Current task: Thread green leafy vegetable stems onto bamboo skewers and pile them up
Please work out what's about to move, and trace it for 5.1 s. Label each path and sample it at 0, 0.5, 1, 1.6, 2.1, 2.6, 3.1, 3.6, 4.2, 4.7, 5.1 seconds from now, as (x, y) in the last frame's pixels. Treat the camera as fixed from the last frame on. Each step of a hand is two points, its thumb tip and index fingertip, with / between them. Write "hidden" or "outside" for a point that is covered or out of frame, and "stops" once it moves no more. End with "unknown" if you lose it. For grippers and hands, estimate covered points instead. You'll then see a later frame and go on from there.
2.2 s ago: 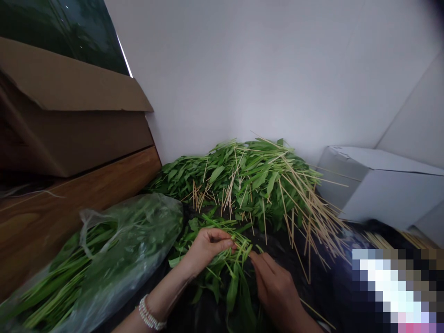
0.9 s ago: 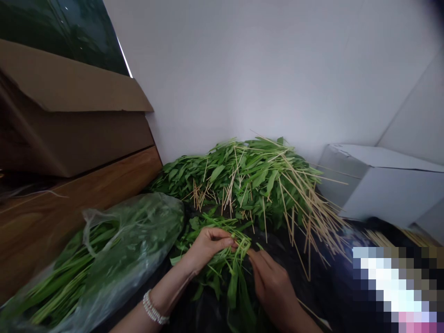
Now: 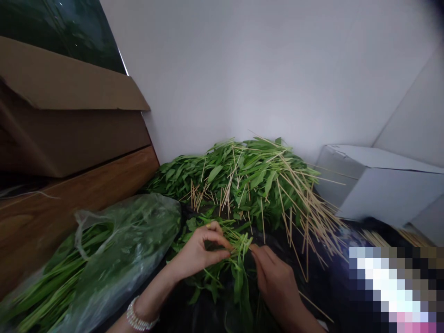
bamboo skewer with leafy greens: (250, 248) (263, 240) (276, 239) (250, 248) (250, 250) (249, 253) (249, 253) (248, 253) (280, 242) (271, 244) (259, 247)
leafy green stem: hidden (222, 234) (208, 234) (220, 252) (220, 254) (222, 259) (221, 257) (224, 262) hidden hidden hidden
leafy green stem: hidden hidden hidden hidden hidden hidden hidden hidden hidden (229, 240) (218, 229)
left hand: (232, 252)/(233, 249) (225, 236)/(227, 233) (209, 216)/(210, 213) (228, 235)/(231, 233) (230, 238)/(229, 236) (233, 242)/(230, 240) (230, 238)/(232, 235) (233, 244)/(232, 242) (227, 235)/(233, 232) (237, 254)/(238, 251) (219, 228)/(221, 225)
right hand: (258, 257)/(247, 248) (267, 248)/(259, 243) (278, 247)/(269, 242) (261, 260)/(247, 248) (261, 262)/(248, 249) (258, 265)/(244, 253) (259, 264)/(245, 255) (256, 266)/(242, 258) (278, 250)/(270, 242) (275, 254)/(265, 249) (264, 257)/(255, 250)

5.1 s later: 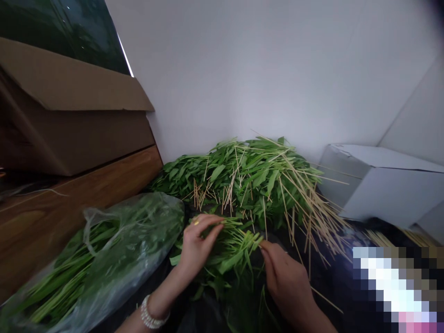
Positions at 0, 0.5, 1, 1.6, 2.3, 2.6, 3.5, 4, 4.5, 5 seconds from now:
bamboo skewer with leafy greens: (262, 245) (258, 241) (254, 244) (253, 244) (251, 248) (251, 248) (278, 198) (249, 214) (224, 196) (229, 160)
leafy green stem: (222, 227) (224, 230) (231, 241) (230, 242) (230, 250) (232, 250) hidden hidden hidden hidden
left hand: (223, 225)/(225, 222) (222, 223)/(222, 213) (234, 234)/(231, 230) (232, 233)/(231, 231) (234, 237)/(231, 236) (236, 238)/(232, 238) (233, 241)/(233, 224) (255, 254)/(258, 249) (230, 201)/(231, 204) (230, 164)/(231, 167)
right hand: (267, 254)/(258, 248) (267, 254)/(256, 243) (266, 257)/(252, 243) (266, 258)/(252, 244) (263, 261)/(249, 246) (262, 261)/(247, 246) (283, 241)/(276, 241) (265, 253)/(259, 251) (258, 262)/(250, 248) (248, 267)/(239, 254)

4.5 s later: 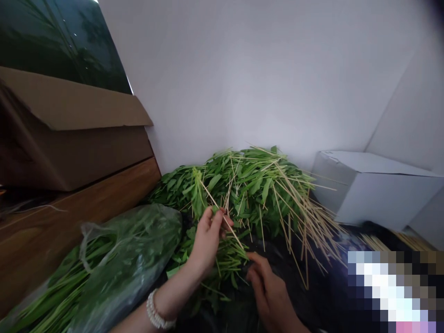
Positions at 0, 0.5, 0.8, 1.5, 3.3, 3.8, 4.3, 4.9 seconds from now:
bamboo skewer with leafy greens: (217, 207) (225, 171) (235, 167) (231, 175) hidden hidden hidden hidden
small bunch of bare bamboo skewers: hidden hidden hidden hidden (435, 262) hidden hidden (300, 293)
left hand: (225, 212)/(226, 214) (226, 174)/(227, 178) (237, 174)/(236, 176) (222, 235)/(226, 231) unknown
right hand: (254, 273)/(246, 259) (244, 279)/(235, 266) (243, 276)/(234, 268) (249, 277)/(239, 268) (425, 280)/outside unknown

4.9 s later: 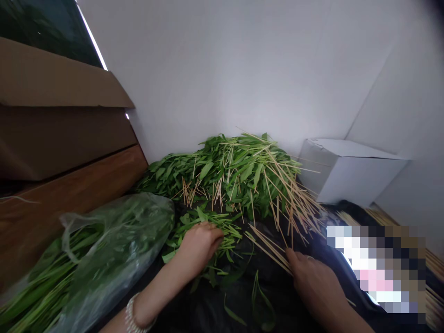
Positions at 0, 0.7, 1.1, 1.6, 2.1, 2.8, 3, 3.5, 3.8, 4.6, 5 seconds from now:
single bamboo skewer: hidden (242, 214) (242, 222) (238, 228) (237, 229) (237, 230) (237, 233) (237, 236) (237, 237) (267, 216) (266, 217)
leafy green stem: (219, 236) (203, 208) (212, 223) (208, 224) (203, 225) (204, 226) (208, 229) (217, 238) (219, 240) (259, 218) (257, 218)
left hand: (221, 241)/(222, 245) (204, 206)/(204, 203) (213, 217)/(213, 210) (207, 217)/(209, 213) (204, 216)/(205, 213) (204, 216)/(207, 214) (210, 219)/(213, 218) (221, 228)/(225, 228) (223, 231)/(228, 232) (221, 237)/(224, 241) (235, 255)/(233, 253)
right hand: (307, 272)/(288, 261) (257, 226)/(248, 215) (256, 231)/(248, 220) (258, 239)/(243, 228) (258, 242)/(242, 231) (257, 241)/(242, 230) (255, 241)/(241, 232) (252, 245)/(238, 235) (250, 246)/(236, 238) (273, 224)/(265, 219) (272, 224)/(264, 217)

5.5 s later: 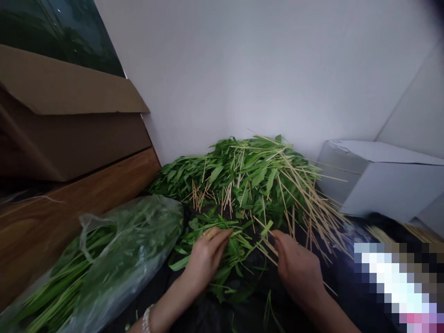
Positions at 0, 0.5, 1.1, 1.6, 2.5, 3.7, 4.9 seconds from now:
single bamboo skewer: (273, 234) (258, 248) (261, 247) (249, 255) (247, 258) (249, 254) (251, 245)
leafy green stem: (264, 234) (248, 249) (252, 245) hidden hidden hidden (243, 248)
leafy green stem: (227, 237) (220, 234) (219, 225) hidden hidden hidden hidden
leafy green stem: hidden hidden hidden hidden (232, 216) (222, 219) (228, 230)
left hand: (228, 241)/(236, 234) (221, 229)/(222, 230) (219, 227)/(224, 225) (231, 228)/(231, 229) (217, 218)/(227, 206) (217, 223)/(224, 218) (229, 230)/(231, 226)
right hand: (280, 243)/(270, 236) (269, 257)/(256, 250) (273, 255)/(260, 249) (269, 270)/(254, 268) (264, 272)/(251, 269) (262, 268)/(251, 263) (267, 258)/(251, 242)

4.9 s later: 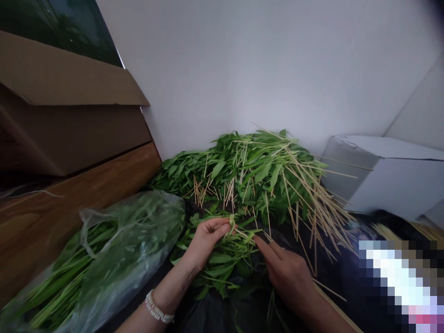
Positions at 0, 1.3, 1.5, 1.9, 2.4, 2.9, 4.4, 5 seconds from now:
single bamboo skewer: (254, 240) (254, 240) (255, 241) (252, 241) (291, 227) (284, 232) (275, 226) (272, 226)
leafy green stem: (231, 225) (231, 223) (232, 224) (239, 231) (277, 218) (270, 215) (262, 216) (260, 217)
leafy green stem: hidden hidden hidden hidden hidden hidden (242, 235) (222, 214)
left hand: (232, 225)/(234, 221) (232, 224)/(233, 226) (233, 226)/(234, 228) (239, 233)/(240, 236) (237, 236)/(240, 230) (243, 252)/(245, 237) (242, 243)/(248, 242) (219, 214)/(222, 210)
right hand: (270, 253)/(254, 237) (270, 252)/(256, 239) (271, 253)/(255, 241) (269, 253)/(254, 241) (291, 237)/(281, 226) (292, 240)/(278, 228) (283, 238)/(276, 227) (285, 240)/(274, 228)

